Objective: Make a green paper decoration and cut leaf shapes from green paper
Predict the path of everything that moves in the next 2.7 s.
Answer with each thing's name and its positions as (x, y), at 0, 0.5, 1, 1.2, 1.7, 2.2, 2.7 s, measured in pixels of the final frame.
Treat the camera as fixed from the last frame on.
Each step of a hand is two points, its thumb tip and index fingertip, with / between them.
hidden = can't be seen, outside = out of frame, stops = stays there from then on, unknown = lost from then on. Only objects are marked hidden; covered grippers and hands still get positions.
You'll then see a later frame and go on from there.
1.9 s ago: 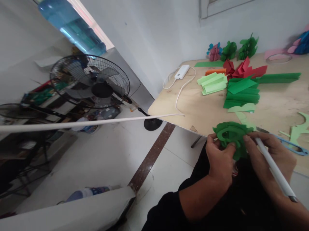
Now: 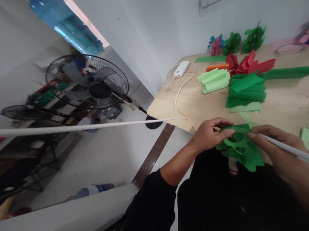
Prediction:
white pen: (285, 147) (280, 144) (277, 142) (276, 139) stops
left hand: (235, 131)/(238, 128) (231, 131)/(234, 125) (232, 132)/(230, 127) (233, 131)/(230, 126) (238, 130)/(230, 126) (237, 130)/(230, 125) (236, 130)/(230, 127)
right hand: (247, 134)/(250, 133) (245, 133)/(247, 132) (241, 132)/(245, 130) stops

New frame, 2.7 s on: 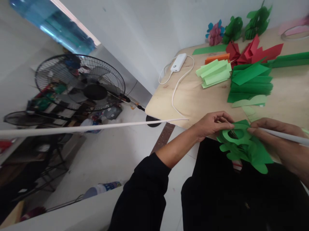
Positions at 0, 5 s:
green cut-paper decoration: (243, 144) (234, 145)

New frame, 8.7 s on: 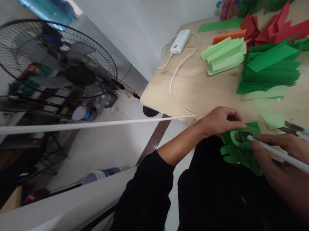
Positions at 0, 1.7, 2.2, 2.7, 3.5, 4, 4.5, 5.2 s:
green cut-paper decoration: (242, 147) (244, 147) (248, 148) (250, 153) (250, 158) (249, 157) (248, 150) (248, 135)
white pen: (279, 153) hidden (298, 152) (299, 152) (302, 152) (304, 152) (307, 153) outside
left hand: (254, 130)/(242, 128) (254, 129)/(242, 127) (255, 131)/(243, 128) (263, 138)/(251, 133) (267, 142)/(257, 136) (265, 142)/(257, 135) (267, 129)/(261, 119) (269, 167)/(240, 129)

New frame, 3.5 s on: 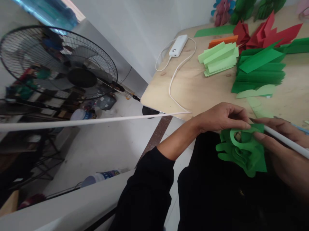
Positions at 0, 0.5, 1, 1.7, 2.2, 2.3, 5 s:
green cut-paper decoration: (243, 148) (242, 147) (240, 141) (241, 128) (238, 123) (237, 122) (232, 117)
white pen: (286, 141) (287, 139) (290, 140) (295, 142) (293, 144) (293, 144) (288, 143)
left hand: (256, 133)/(248, 128) (255, 133)/(248, 128) (256, 121)/(251, 114) (258, 154)/(234, 124) (243, 137)/(225, 121) (242, 138)/(227, 121) (241, 125)/(232, 122)

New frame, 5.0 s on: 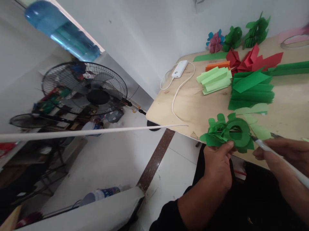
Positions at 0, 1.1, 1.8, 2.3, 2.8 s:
white pen: (280, 161) (268, 158) (266, 158) hidden hidden
right hand: (266, 150)/(266, 144) (248, 146)/(239, 143) (247, 146)/(236, 142) unknown

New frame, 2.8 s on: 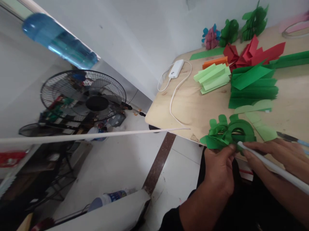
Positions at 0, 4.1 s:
green cut-paper decoration: (229, 133) (239, 139)
left hand: (238, 144)/(230, 138) (247, 150)/(240, 143)

